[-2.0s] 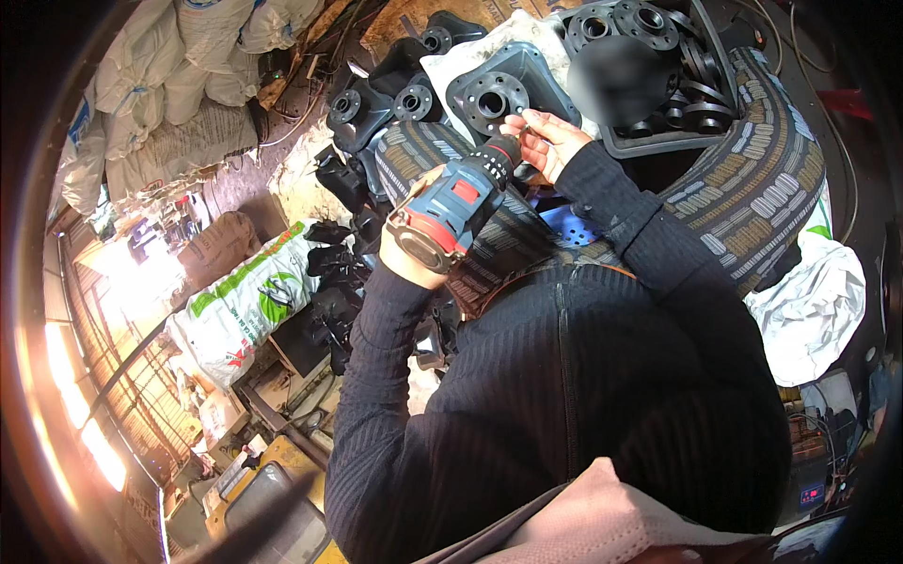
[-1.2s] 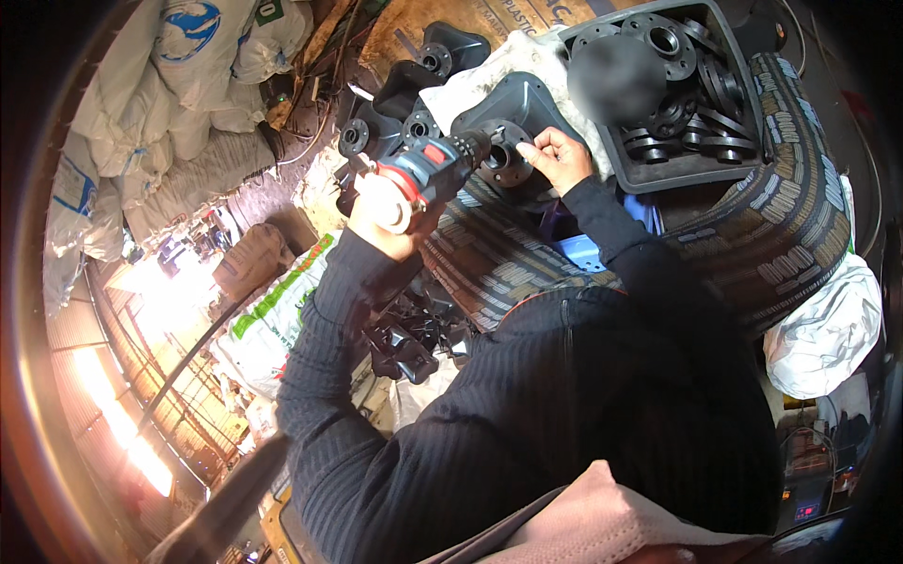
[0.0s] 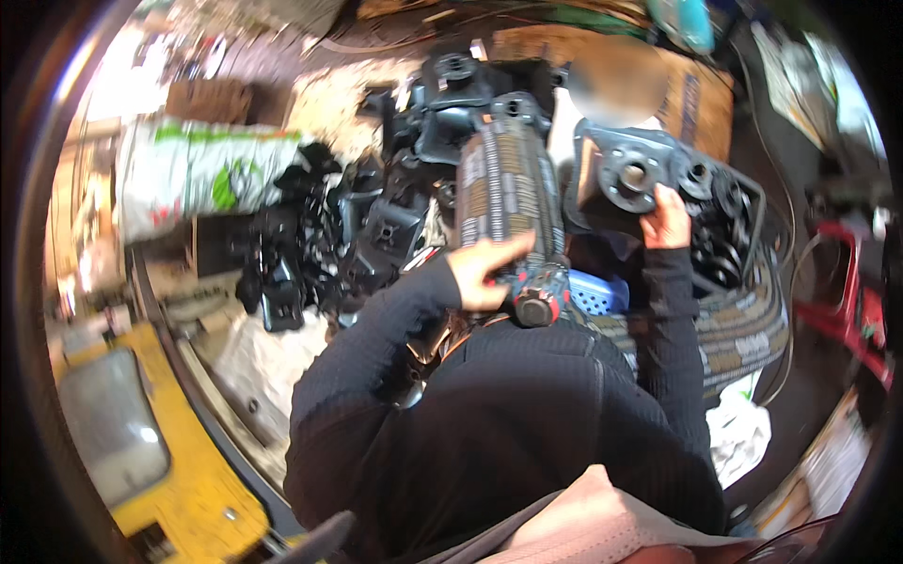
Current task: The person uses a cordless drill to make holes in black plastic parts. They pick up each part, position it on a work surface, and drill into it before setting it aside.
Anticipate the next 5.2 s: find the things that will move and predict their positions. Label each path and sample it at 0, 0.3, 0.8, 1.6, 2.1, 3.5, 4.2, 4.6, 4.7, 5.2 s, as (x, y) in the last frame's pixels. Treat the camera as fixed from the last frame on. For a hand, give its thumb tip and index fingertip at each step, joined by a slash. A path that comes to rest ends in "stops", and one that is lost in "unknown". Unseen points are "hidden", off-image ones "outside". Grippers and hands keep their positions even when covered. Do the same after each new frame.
blue and red cordless drill: (536, 289) (486, 284) (486, 284) (486, 284) (486, 284) (484, 215) (516, 230) (513, 231) (513, 233) (524, 244)
black plastic horn with flange: (624, 175) (421, 116) (446, 193) hidden hidden hidden hidden hidden hidden hidden
black square plastic horn: hidden hidden hidden (401, 293) (381, 150) (615, 166) stops
round black flange with holes: hidden hidden hidden (729, 180) (720, 180) (606, 165) (615, 164) stops
left hand: (510, 287)/(532, 234) (413, 150)/(417, 159) (418, 188)/(416, 191) (399, 304)/(387, 297) (347, 177)/(352, 165) (494, 246)/(504, 211) (515, 264)/(540, 222) (523, 270)/(540, 217) (518, 267)/(537, 216) (516, 245)/(538, 204)
right hand: (645, 184)/(642, 190) (601, 135)/(587, 125) (767, 238)/(765, 228) (745, 214)/(746, 205) (708, 200)/(730, 189) (614, 181)/(619, 162) (641, 191)/(614, 169) (619, 202)/(621, 168) stops

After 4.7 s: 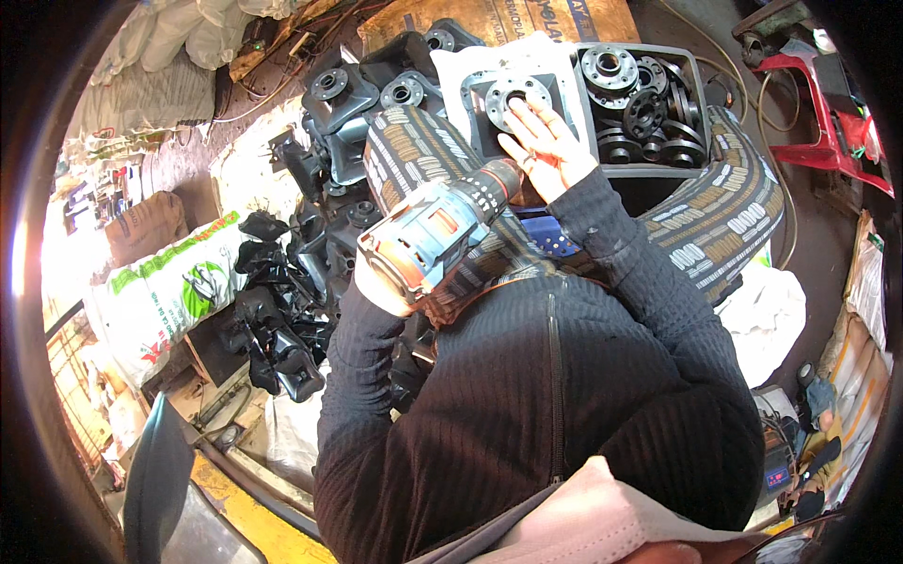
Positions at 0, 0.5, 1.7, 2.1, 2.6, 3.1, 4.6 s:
blue and red cordless drill: (437, 228) (452, 235) (402, 123) (407, 99) (411, 98) (420, 111) (502, 199)
black square plastic horn: (508, 104) (508, 104) (523, 97) (521, 102) (521, 101) (520, 102) (528, 99)
round black flange with holes: (516, 102) (516, 102) (500, 113) (498, 112) (500, 114) (503, 124) (519, 103)
left hand: (457, 261)/(450, 202) (439, 243)/(446, 188) (421, 157)/(410, 120) (427, 132)/(422, 80) (428, 115)/(426, 91) (435, 136)/(428, 107) (510, 232)/(511, 153)
right hand: (535, 139)/(525, 101) (538, 131)/(522, 103) (522, 102)/(523, 110) (520, 100)/(522, 110) (523, 107)/(530, 118) (522, 114)/(534, 125) (596, 99)/(545, 93)

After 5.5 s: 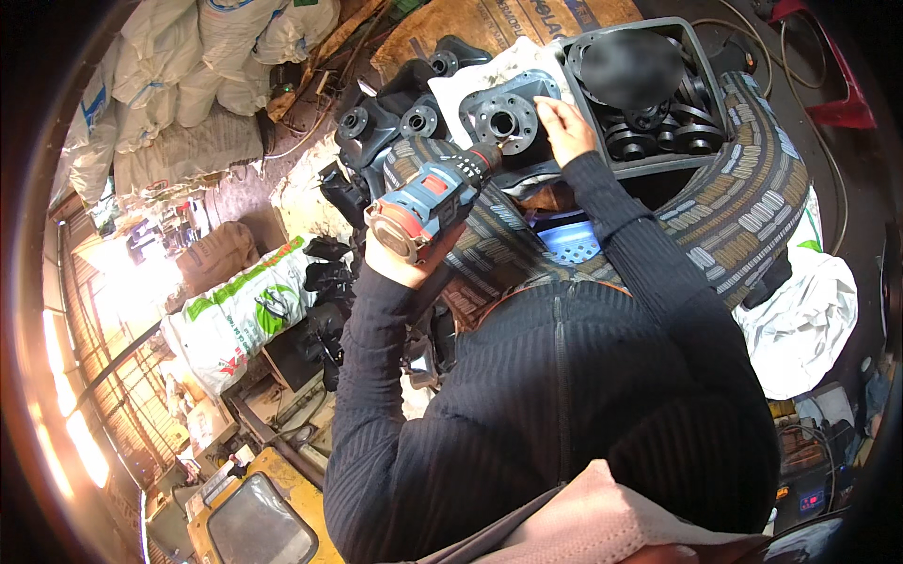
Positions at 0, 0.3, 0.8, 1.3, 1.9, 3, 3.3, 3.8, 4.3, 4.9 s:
blue and red cordless drill: (430, 200) (433, 198) (449, 179) (461, 172) (467, 184) (413, 146) (414, 145) (423, 133) (412, 130) (470, 258)
left hand: (458, 231)/(447, 197) (458, 225)/(446, 191) (470, 210)/(460, 175) (466, 205)/(462, 177) (460, 188)/(461, 167) (440, 175)/(426, 140) (436, 175)/(432, 136) (418, 169)/(416, 143) (428, 167)/(422, 130) (501, 264)/(520, 240)
right hand: (541, 107)/(539, 104) (531, 115)/(533, 115) (530, 121)/(533, 127) (529, 122)/(534, 130) (525, 132)/(535, 139) (529, 124)/(537, 128) (527, 125)/(537, 129) (527, 126)/(538, 130) (521, 128)/(533, 131) (752, 194)/(753, 197)

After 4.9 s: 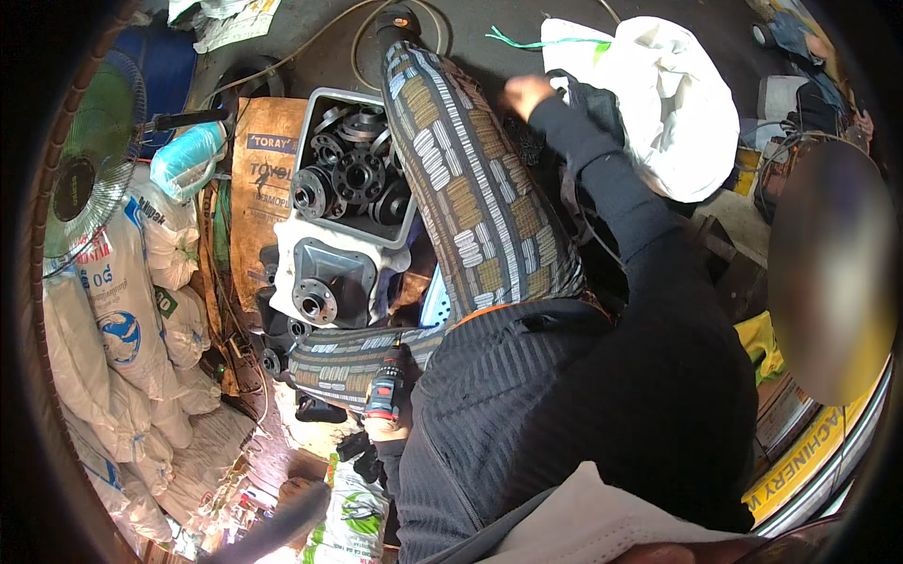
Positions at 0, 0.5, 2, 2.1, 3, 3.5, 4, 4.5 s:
blue and red cordless drill: (385, 391) (387, 391) (355, 423) (341, 429) (341, 409) (346, 405) (339, 411) (326, 399)
handful of small screws: hidden hidden (500, 86) (409, 144) (334, 305) (340, 305) (345, 304) (354, 263)
left hand: (407, 373)/(402, 347) (414, 377)/(402, 351) (380, 421)/(360, 415) (371, 431)/(348, 426) (355, 402)/(332, 396) (359, 414)/(325, 397) (355, 406)/(337, 397) (347, 401)/(326, 393)
right hand: (498, 103)/(504, 102) (503, 142)/(501, 132) (470, 56)/(451, 69) (373, 114)/(352, 132) (313, 296)/(308, 299) (318, 297)/(316, 299) (324, 298)/(322, 299) (331, 255)/(330, 260)

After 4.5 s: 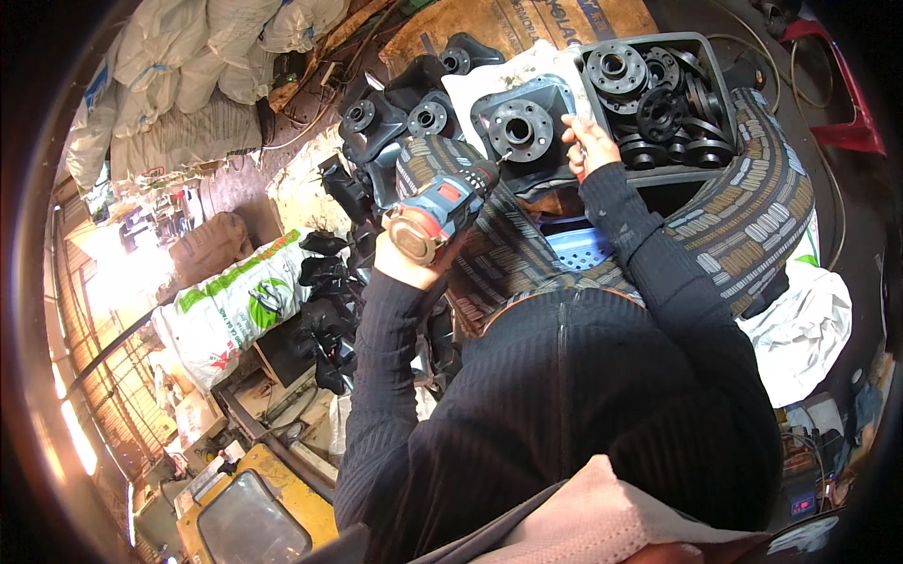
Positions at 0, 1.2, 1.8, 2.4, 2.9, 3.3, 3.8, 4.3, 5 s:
blue and red cordless drill: (437, 211) (445, 187) (468, 193) (467, 195) (464, 205) (460, 198) (443, 130) (454, 134) (460, 149)
handful of small screws: (581, 149) hidden (566, 155) (559, 156) (559, 158) (555, 160) hidden hidden hidden
left hand: (456, 237)/(444, 207) (460, 210)/(448, 183) (498, 223)/(490, 189) (486, 228)/(474, 179) (478, 220)/(472, 181) (472, 213)/(478, 178) (467, 152)/(453, 122) (456, 138)/(466, 106) (462, 150)/(478, 115)
right hand: (577, 121)/(564, 121) (551, 119)/(537, 126) (557, 128)/(541, 133) (553, 129)/(542, 137) (549, 132)/(533, 134) (544, 134)/(524, 137) (543, 129)/(544, 132) (538, 139)/(536, 146) (540, 141)/(539, 153)

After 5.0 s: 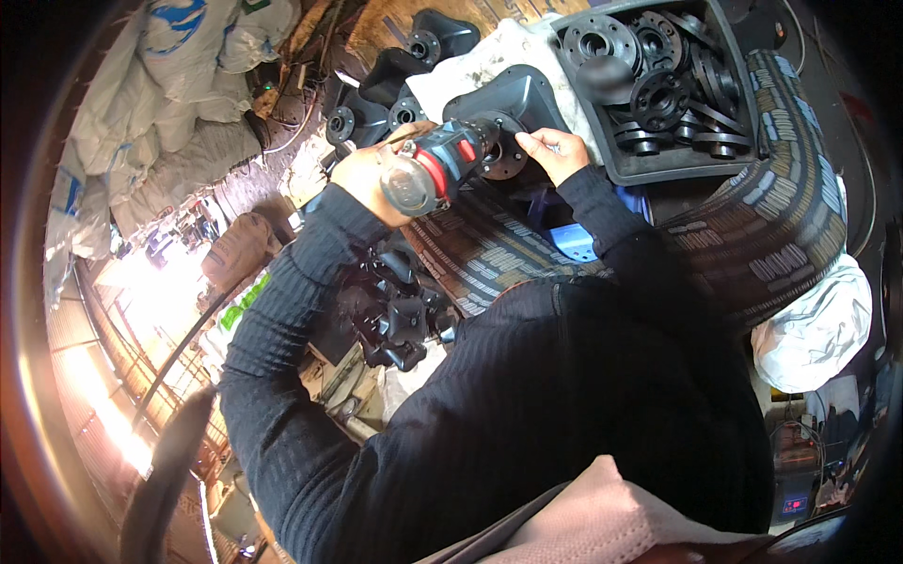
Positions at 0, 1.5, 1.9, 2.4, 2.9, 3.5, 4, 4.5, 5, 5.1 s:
blue and red cordless drill: (435, 165) (504, 276) (504, 276) (504, 276) (504, 276) (504, 276) (520, 277) (500, 265) (472, 260) (466, 264)
black square plastic horn: (508, 118) (390, 147) hidden hidden hidden hidden hidden hidden hidden hidden
round black flange with holes: (497, 145) (388, 129) hidden hidden hidden hidden hidden hidden hidden hidden
black square plastic horn: hidden hidden (445, 292) (425, 246) (399, 265) (518, 112) (493, 142) stops
round black flange with holes: (598, 49) (598, 49) (598, 49) (598, 49) (598, 49) (603, 31) (497, 120) (487, 134) stops
left hand: (428, 189)/(438, 145) (397, 162)/(384, 166) (468, 279)/(467, 277) (445, 240)/(445, 240) (383, 273)/(385, 269) (521, 113)/(507, 97) (484, 312)/(480, 278) (480, 312)/(465, 271) (466, 321)/(451, 281) (465, 325)/(450, 281)
right hand: (520, 140)/(523, 150) (570, 164)/(546, 116) (545, 179)/(510, 122) (630, 177)/(603, 134) (664, 97)/(656, 73) (623, 35)/(619, 23) (522, 123)/(516, 114) (553, 97)/(540, 97) (525, 167)/(515, 133) (523, 168)/(513, 135)

